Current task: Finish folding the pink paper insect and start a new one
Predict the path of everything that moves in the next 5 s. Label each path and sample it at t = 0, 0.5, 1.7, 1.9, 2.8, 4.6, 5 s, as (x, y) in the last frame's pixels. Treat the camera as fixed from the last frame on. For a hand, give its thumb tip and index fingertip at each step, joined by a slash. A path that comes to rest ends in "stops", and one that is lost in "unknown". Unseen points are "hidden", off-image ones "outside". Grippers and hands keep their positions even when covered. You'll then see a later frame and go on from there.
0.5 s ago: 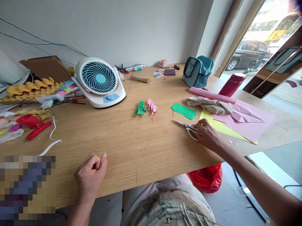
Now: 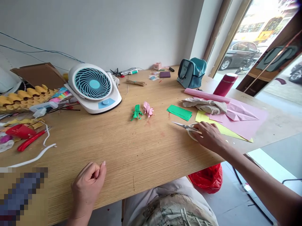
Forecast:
white-handled scissors: (190, 129) (199, 117) (188, 108) stops
left hand: (104, 163)/(96, 180) (105, 163)/(96, 180) (107, 161)/(98, 179) (108, 161)/(99, 178) (115, 156)/(107, 170) unknown
right hand: (193, 131)/(193, 129) (202, 120)/(204, 120) (190, 109)/(193, 109) (188, 108)/(191, 108) (189, 107)/(191, 106) (180, 113)/(179, 113) (180, 113)/(179, 114)

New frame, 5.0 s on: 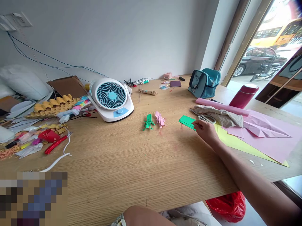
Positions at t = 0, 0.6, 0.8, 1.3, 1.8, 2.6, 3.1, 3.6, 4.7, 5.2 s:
right hand: (194, 125)/(193, 126) (175, 116)/(173, 116) (163, 110)/(162, 109) (157, 113)/(155, 112) (156, 115)/(156, 113) (156, 115)/(157, 115) (157, 115)/(156, 114) (156, 114)/(158, 116) (159, 117)/(159, 114) (160, 112)/(161, 109)

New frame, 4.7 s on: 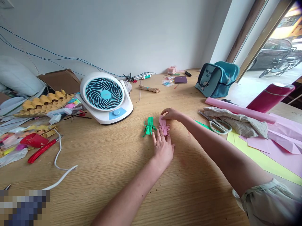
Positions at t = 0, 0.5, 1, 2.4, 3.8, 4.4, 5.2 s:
left hand: (174, 144)/(167, 133) (173, 143)/(170, 135) (171, 161)/(170, 151) (165, 132)/(169, 124) (154, 131)/(160, 123) (138, 137)/(140, 133) (141, 138)/(141, 134)
right hand: (162, 120)/(162, 116) (163, 114)/(165, 110) (168, 132)/(169, 131) (171, 133)/(169, 134) (176, 127)/(172, 127) (176, 129)/(172, 130) (174, 132)/(171, 131)

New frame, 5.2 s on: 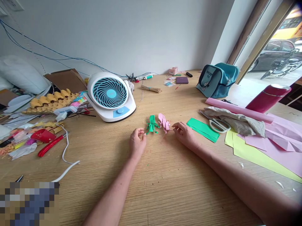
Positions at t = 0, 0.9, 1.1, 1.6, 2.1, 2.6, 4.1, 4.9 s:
creased pink paper: (285, 135) (285, 135) (285, 135) (285, 135) (288, 136) (291, 137) (297, 136) outside
left hand: (143, 135)/(144, 131) (167, 148)/(181, 146) (171, 150)/(180, 152) (184, 163)/(191, 164) (184, 164)/(189, 165) (186, 165)/(190, 165) (190, 170)/(193, 169) (194, 174)/(197, 174)
right hand: (175, 129)/(173, 129) (159, 169)/(153, 156) (167, 162)/(161, 150) (252, 141)/(248, 136) (284, 149)/(298, 140) outside (300, 149)/outside (291, 166)/(278, 152)

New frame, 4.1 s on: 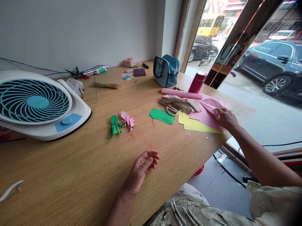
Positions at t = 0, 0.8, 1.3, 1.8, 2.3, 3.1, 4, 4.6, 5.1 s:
flat pink paper sheet: (210, 120) (210, 120) (206, 116) (208, 115) (193, 155) (149, 202) (154, 187) (140, 189) (119, 173)
creased pink paper: (212, 106) (214, 107) (214, 107) (210, 105) (210, 122) (209, 125) stops
left hand: (153, 157)/(157, 154) (156, 159)/(160, 157) (157, 160)/(160, 157) (158, 162)/(160, 157) (155, 159)/(159, 152) (138, 165)/(136, 153) (114, 202)/(127, 176) (117, 192)/(123, 182) unknown
right hand: (214, 114)/(215, 110) (212, 126)/(206, 119) (211, 120)/(212, 124) (212, 114)/(219, 114) (207, 145)/(205, 150) outside/(177, 225) (174, 165)/(165, 160) (164, 155)/(154, 153) (153, 161)/(143, 150)

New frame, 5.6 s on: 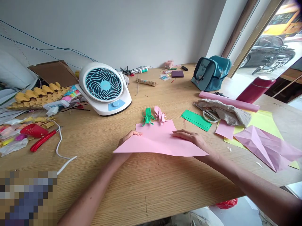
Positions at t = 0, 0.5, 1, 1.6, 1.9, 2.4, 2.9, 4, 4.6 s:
flat pink paper sheet: (157, 140) (157, 136) (157, 136) (159, 134) (161, 137) (162, 139) (168, 149) (164, 147) (165, 141)
left hand: (139, 141)/(140, 138) (139, 137)/(141, 134) (140, 138)/(142, 135) (142, 136)/(144, 135) (144, 138)/(146, 135) (144, 139)/(146, 134) (144, 138)/(147, 132) (143, 134)/(146, 130) (145, 128)/(148, 126)
right hand: (179, 154)/(171, 138) (177, 144)/(170, 134) (178, 144)/(171, 136) (180, 143)/(173, 136) (181, 149)/(174, 138) (182, 144)/(174, 138) (181, 135)/(173, 133) (178, 139)/(170, 131) (178, 134)/(171, 126)

